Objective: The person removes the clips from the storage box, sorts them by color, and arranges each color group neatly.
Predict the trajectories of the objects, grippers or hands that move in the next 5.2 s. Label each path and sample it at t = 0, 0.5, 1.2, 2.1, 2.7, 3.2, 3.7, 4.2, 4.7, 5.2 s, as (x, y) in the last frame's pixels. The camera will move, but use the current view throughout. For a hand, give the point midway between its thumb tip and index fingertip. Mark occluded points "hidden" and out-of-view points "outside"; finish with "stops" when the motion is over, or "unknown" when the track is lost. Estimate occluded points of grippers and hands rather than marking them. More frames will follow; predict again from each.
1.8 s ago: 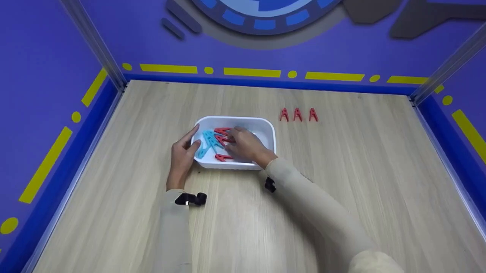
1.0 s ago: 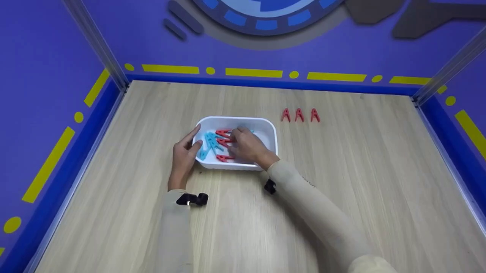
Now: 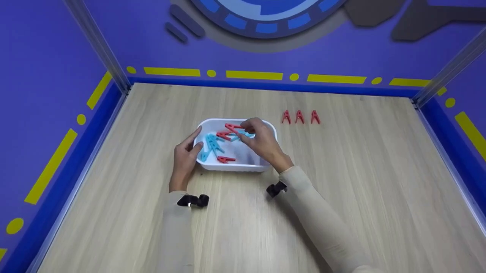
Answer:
red clip: (233, 128) (250, 124) (272, 120) (290, 126) (289, 129) (289, 129) (288, 129) (288, 129) hidden hidden
right hand: (242, 134) (258, 129) (279, 127) (294, 134) (293, 136) (292, 136) (292, 137) (291, 135) (291, 125) (269, 125)

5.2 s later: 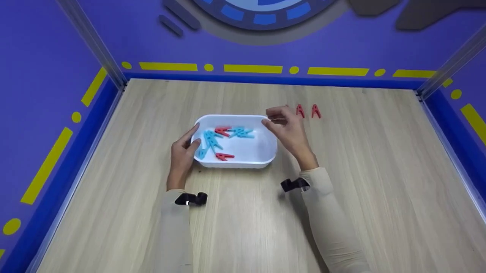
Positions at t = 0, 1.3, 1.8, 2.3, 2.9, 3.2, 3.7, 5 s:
red clip: (223, 156) (223, 156) (224, 157) (226, 152) (229, 139) (238, 130) (261, 121) (301, 122)
right hand: (268, 120) (232, 157) (231, 156) (231, 155) (236, 144) (246, 135) (268, 127) (306, 128)

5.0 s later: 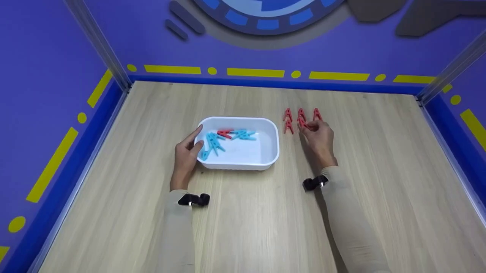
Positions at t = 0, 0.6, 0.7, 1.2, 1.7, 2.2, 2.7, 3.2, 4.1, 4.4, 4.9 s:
right hand: (307, 131) (307, 131) (307, 131) (305, 131) (305, 127) (289, 118) (258, 124) (236, 134) (233, 139) stops

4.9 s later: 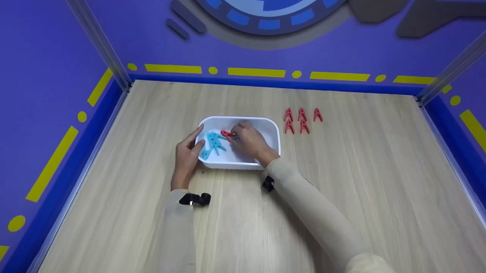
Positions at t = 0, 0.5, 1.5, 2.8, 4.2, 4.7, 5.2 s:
red clip: (227, 135) (227, 136) (227, 130) (262, 123) (309, 120) (318, 124) (320, 128)
right hand: (234, 141) (235, 141) (235, 136) (270, 131) (315, 128) (322, 131) (326, 135)

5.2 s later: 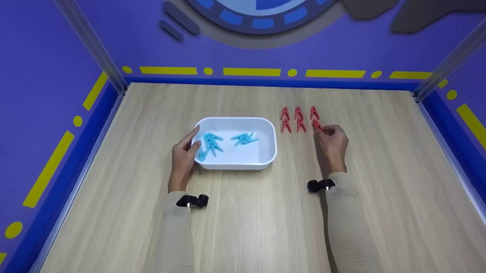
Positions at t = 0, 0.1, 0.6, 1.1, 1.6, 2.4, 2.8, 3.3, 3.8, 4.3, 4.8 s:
right hand: (323, 133) (323, 133) (323, 133) (321, 132) (321, 132) (306, 120) (293, 121) (284, 124) (256, 134) (229, 143) (220, 150)

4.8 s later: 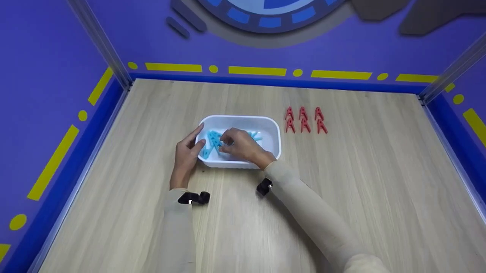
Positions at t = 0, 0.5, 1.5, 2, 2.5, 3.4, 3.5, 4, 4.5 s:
light blue clip: (216, 142) (217, 142) (222, 140) (244, 132) (272, 125) (292, 131) (292, 132) (293, 137) (293, 139)
right hand: (223, 148) (222, 151) (231, 144) (250, 137) (277, 131) (297, 138) (297, 140) (299, 143) (297, 146)

